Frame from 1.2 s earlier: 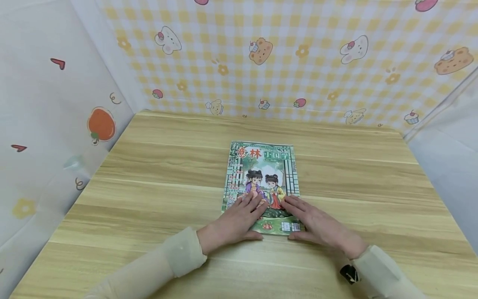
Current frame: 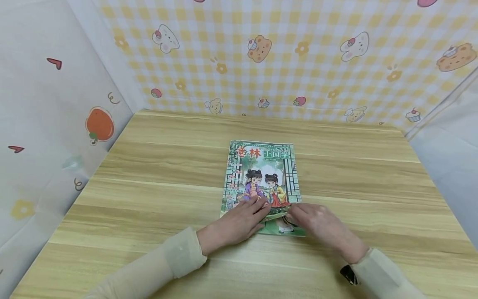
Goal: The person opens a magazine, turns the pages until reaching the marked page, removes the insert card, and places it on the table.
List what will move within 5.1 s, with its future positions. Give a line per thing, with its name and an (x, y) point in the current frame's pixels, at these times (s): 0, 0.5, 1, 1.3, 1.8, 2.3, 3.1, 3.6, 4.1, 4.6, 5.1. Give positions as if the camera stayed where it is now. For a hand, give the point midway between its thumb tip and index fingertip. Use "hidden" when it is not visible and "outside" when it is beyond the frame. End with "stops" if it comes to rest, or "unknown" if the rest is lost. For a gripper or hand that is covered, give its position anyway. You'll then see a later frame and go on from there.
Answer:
illustrated magazine with green cover: (261, 186) (260, 186) (260, 186) (260, 186) (259, 185) (258, 185) (252, 182) (238, 178) (228, 182) stops
left hand: (265, 218) (266, 217) (263, 205) (259, 199) (255, 193) (242, 179) (234, 190) (220, 187) (213, 195) stops
right hand: (284, 220) (282, 218) (296, 214) (293, 220) (276, 224) stops

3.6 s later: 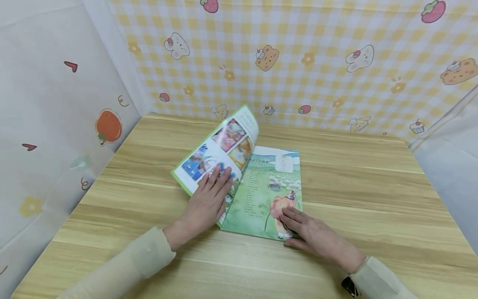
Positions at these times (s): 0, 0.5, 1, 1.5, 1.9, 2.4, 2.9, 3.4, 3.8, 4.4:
illustrated magazine with green cover: (243, 183) (232, 186) stops
left hand: (226, 190) (217, 198) (216, 200) (216, 201) (217, 202) (217, 202) (217, 200) (223, 202) (247, 216) (267, 223)

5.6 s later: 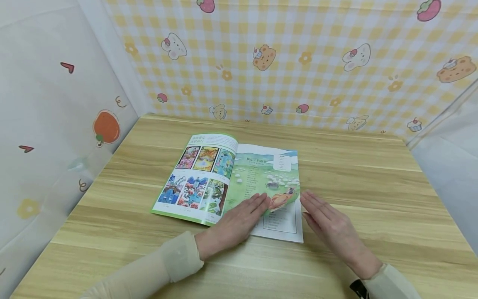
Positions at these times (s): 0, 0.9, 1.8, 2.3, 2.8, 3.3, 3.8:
left hand: (260, 210) (257, 198) (253, 196) (256, 206) (254, 204) (238, 200) (236, 204)
right hand: (301, 208) (284, 227) stops

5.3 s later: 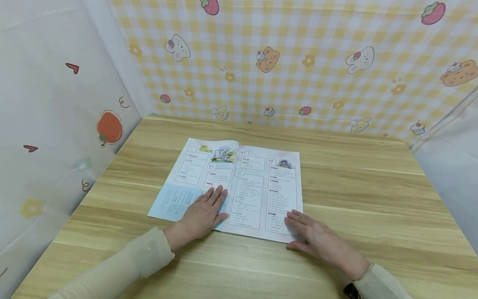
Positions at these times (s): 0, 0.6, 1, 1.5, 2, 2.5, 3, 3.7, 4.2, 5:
right hand: (285, 235) (285, 233) (291, 237) (292, 237) (293, 235) (293, 229) (294, 229) stops

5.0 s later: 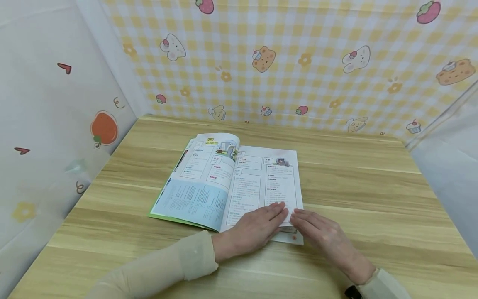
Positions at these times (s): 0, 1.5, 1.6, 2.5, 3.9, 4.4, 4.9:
left hand: (283, 221) (279, 214) (279, 213) (274, 203) (266, 217) (259, 212) (251, 211)
right hand: (291, 226) (286, 232) stops

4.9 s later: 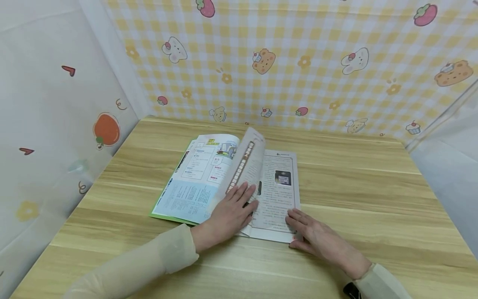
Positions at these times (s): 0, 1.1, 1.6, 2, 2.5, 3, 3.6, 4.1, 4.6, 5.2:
left hand: (252, 211) (228, 202) (217, 204) stops

